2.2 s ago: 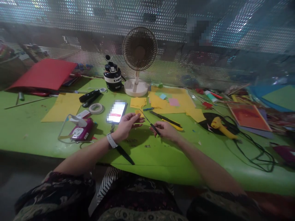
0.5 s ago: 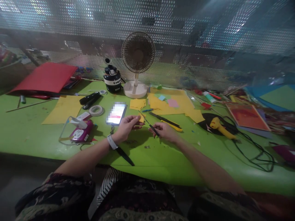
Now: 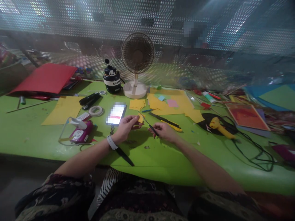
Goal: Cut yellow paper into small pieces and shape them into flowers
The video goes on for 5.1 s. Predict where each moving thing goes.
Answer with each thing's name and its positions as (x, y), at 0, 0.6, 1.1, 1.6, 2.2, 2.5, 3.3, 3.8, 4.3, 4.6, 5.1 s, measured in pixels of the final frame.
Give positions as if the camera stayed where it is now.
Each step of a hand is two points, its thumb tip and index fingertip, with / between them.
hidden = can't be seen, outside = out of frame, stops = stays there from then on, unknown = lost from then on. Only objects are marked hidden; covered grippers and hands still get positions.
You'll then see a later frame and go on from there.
small yellow paper piece: (140, 119) (140, 119) (139, 119) (140, 121) (143, 126) (138, 124) (142, 123) (142, 123) hidden hidden hidden
left hand: (139, 118)/(139, 119) (138, 117)/(138, 119) (138, 117)/(137, 119) (140, 119)/(139, 122) (142, 127)/(138, 127) (139, 123)/(137, 123) (141, 126)/(141, 127) (142, 126)/(142, 127) (145, 125)/(144, 127) (143, 120)/(146, 123) (144, 121)/(149, 125)
right hand: (147, 130)/(151, 133) (147, 129)/(151, 134) (146, 129)/(151, 133) (153, 130)/(156, 129) (159, 133)/(159, 126) (162, 118)/(161, 118) (159, 109)/(163, 108) (161, 107)/(163, 109) (167, 102)/(165, 104) (145, 131)/(139, 130) (147, 127)/(148, 129)

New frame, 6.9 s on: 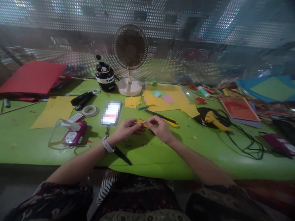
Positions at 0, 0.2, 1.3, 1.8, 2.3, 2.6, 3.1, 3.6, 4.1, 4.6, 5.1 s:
small yellow paper square: (142, 123) (142, 123) (141, 123) (144, 115) (141, 122) (142, 125) (142, 122) stops
left hand: (143, 125)/(143, 125) (143, 125)/(142, 128) (143, 128)/(142, 129) (139, 119)/(141, 119) (140, 121)/(137, 125) (143, 126)/(141, 129) (143, 125)/(143, 127) (144, 128)/(146, 128) (144, 128)/(145, 129) (145, 130)/(144, 132) (144, 127)/(143, 129)
right hand: (144, 123)/(147, 125) (145, 122)/(148, 125) (144, 127)/(146, 129) (147, 119)/(149, 122) (147, 130)/(145, 127) (145, 130)/(141, 131) (145, 125)/(144, 126) (145, 123)/(147, 125) (144, 124)/(148, 124) (143, 126)/(146, 129) (143, 125)/(147, 129)

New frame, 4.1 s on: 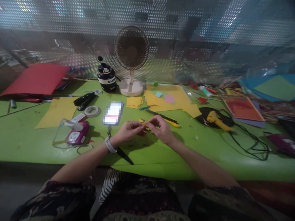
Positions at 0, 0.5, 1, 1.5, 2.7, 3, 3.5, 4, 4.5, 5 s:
black-handled scissors: hidden hidden hidden (152, 124) (157, 121) (154, 119) (148, 125) stops
small yellow paper square: (143, 123) (144, 123) (144, 122) (138, 117) (136, 115) stops
left hand: (146, 128)/(147, 129) (147, 129)/(146, 132) (146, 126)/(144, 129) (139, 118)/(138, 120) (137, 116)/(136, 118) stops
right hand: (146, 123)/(149, 123) (144, 126)/(147, 129) (145, 125)/(148, 129) (157, 133)/(158, 129) (162, 131)/(163, 127) (150, 125)/(157, 123) (146, 132)/(149, 129) (144, 133)/(149, 130) stops

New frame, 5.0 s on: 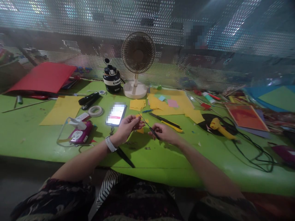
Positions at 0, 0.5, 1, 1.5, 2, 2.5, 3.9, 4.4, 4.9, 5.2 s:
black-handled scissors: (151, 129) (151, 129) (152, 128) (152, 128) (152, 128) (153, 128) (154, 122) (153, 124) (149, 122) (149, 122)
left hand: (140, 118)/(138, 120) (140, 118)/(138, 120) (139, 116)/(138, 118) (142, 119)/(140, 121) (141, 118)/(140, 120) (141, 117)/(139, 120) (138, 120)/(139, 116) (137, 116)/(136, 111) (137, 114)/(134, 114) (137, 115)/(137, 115)
right hand: (146, 135)/(152, 134) (147, 134)/(153, 134) (147, 134)/(154, 133) (147, 135)/(153, 133) (148, 134)/(154, 133) (148, 133)/(154, 134) (155, 126)/(158, 126) (153, 127)/(156, 126) (141, 133)/(139, 127) (144, 130)/(143, 129)

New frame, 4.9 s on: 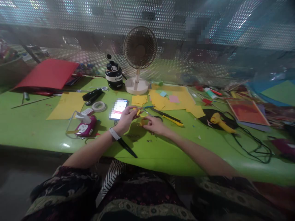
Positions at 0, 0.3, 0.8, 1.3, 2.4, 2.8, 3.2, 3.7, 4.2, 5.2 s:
small yellow paper square: (137, 111) (139, 111) (142, 114) (142, 113) (147, 123) (148, 123) (149, 124) (150, 125) (149, 124) (150, 121)
left hand: (139, 109)/(136, 109) (140, 110)/(139, 110) (146, 117)/(148, 112) (144, 116)/(145, 110) (147, 123)/(149, 121) (148, 122)/(147, 121) (148, 123)/(149, 122) (150, 125)/(150, 123) (149, 124)/(150, 121) (149, 123)/(146, 124)
right hand: (143, 127)/(141, 122) (146, 125)/(145, 123) (146, 124)/(143, 122) (142, 123)/(142, 125) (153, 125)/(154, 126) (152, 126)/(154, 127) (152, 127)/(154, 128) (151, 127)/(154, 129) (151, 125)/(155, 126) (151, 123)/(151, 119)

